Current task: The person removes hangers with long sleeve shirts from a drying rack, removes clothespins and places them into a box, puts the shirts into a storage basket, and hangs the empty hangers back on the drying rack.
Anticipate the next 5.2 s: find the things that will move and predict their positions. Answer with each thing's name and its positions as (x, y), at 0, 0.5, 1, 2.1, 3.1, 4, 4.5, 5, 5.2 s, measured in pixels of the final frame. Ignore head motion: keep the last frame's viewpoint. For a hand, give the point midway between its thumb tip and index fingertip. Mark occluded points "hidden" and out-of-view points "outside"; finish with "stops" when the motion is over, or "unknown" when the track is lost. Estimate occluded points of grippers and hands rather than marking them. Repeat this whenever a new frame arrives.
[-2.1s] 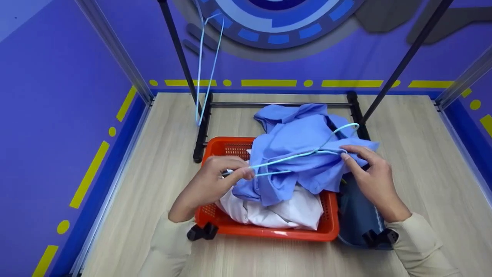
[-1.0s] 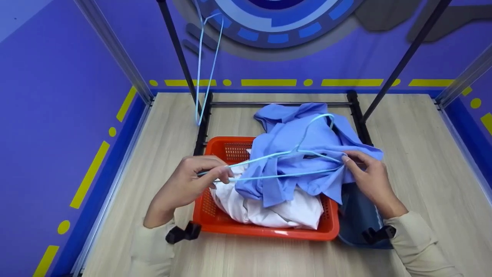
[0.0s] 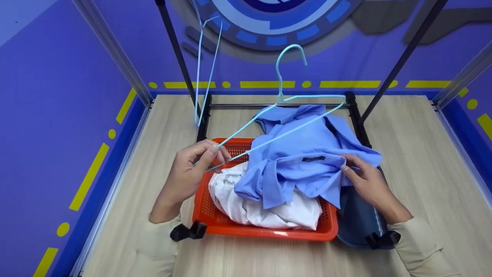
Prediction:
light blue wire hanger: (280, 119) (282, 97) (291, 72) (303, 42) (343, 47) (365, 43) (351, 53) stops
blue long sleeve shirt: (304, 154) (304, 154) (304, 153) (306, 153) (315, 153) (318, 154) (317, 155) stops
left hand: (222, 160) (240, 146) (256, 126) (279, 89) (329, 90) (357, 93) (346, 100) (326, 113) (319, 124)
right hand: (341, 164) (338, 173) (339, 174) (340, 181) (340, 181) (339, 178) (338, 176) (344, 175) (345, 173)

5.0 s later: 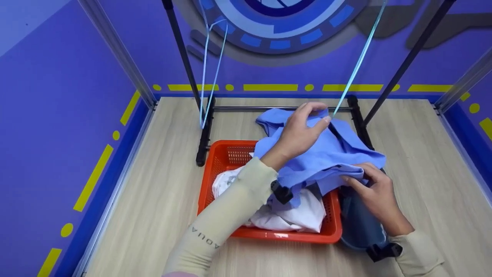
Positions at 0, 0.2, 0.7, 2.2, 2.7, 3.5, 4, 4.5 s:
blue long sleeve shirt: (317, 156) (318, 155) (316, 150) (312, 148) (307, 145) (308, 143) (309, 143) (312, 145)
left hand: (331, 116) (324, 127) (316, 176) (300, 162) (325, 161) (329, 167) (328, 160) (327, 156)
right hand: (348, 177) (350, 176) (356, 169) (346, 171) (331, 169) (340, 166) (334, 168) (331, 169)

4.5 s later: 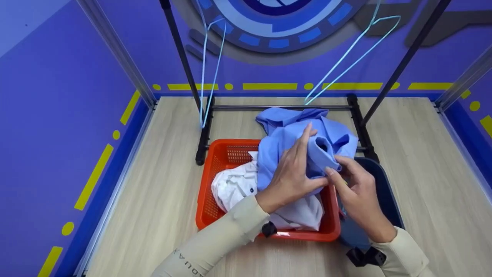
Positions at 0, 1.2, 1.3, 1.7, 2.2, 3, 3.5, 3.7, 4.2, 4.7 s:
blue long sleeve shirt: (309, 144) (304, 143) (304, 143) (304, 142) (303, 142) (306, 148) (298, 151) (295, 151) (284, 150) (285, 150)
left hand: (324, 154) (319, 161) (319, 161) (318, 160) (314, 155) (303, 136) (290, 124) (282, 123) (262, 125) (266, 129)
right hand: (328, 167) (356, 182) (356, 181) (351, 180) (329, 177) (331, 177) (330, 177) (331, 177) (331, 177) (322, 175)

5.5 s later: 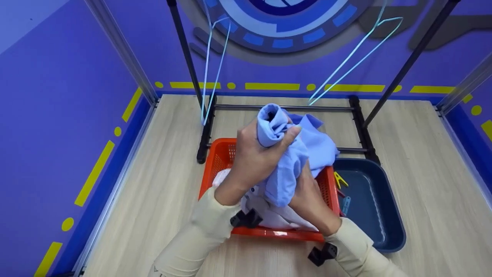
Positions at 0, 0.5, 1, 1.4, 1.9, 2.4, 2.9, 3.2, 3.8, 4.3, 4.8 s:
blue long sleeve shirt: (292, 152) (293, 148) (297, 151) (291, 149) (294, 148) (300, 150) (301, 150) (303, 150) (305, 149) (305, 146) (307, 145)
left hand: (295, 130) (316, 144) (292, 138) (269, 134) (263, 136) (274, 158) (283, 160) (287, 165) (302, 158) (306, 153) (306, 152)

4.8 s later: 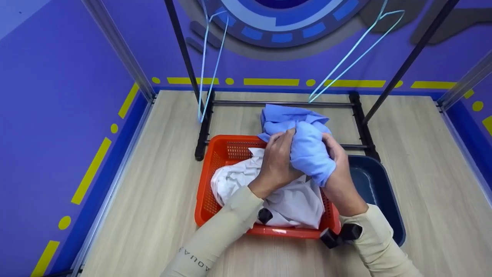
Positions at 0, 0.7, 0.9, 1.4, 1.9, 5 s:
blue long sleeve shirt: (306, 142) (296, 136) (296, 135) (298, 133) (296, 129) (273, 148)
left hand: (305, 149) (295, 138) (294, 136) (295, 133) (293, 130) (271, 144)
right hand: (315, 143) (322, 152) (328, 160) (322, 179) (323, 180) (338, 116)

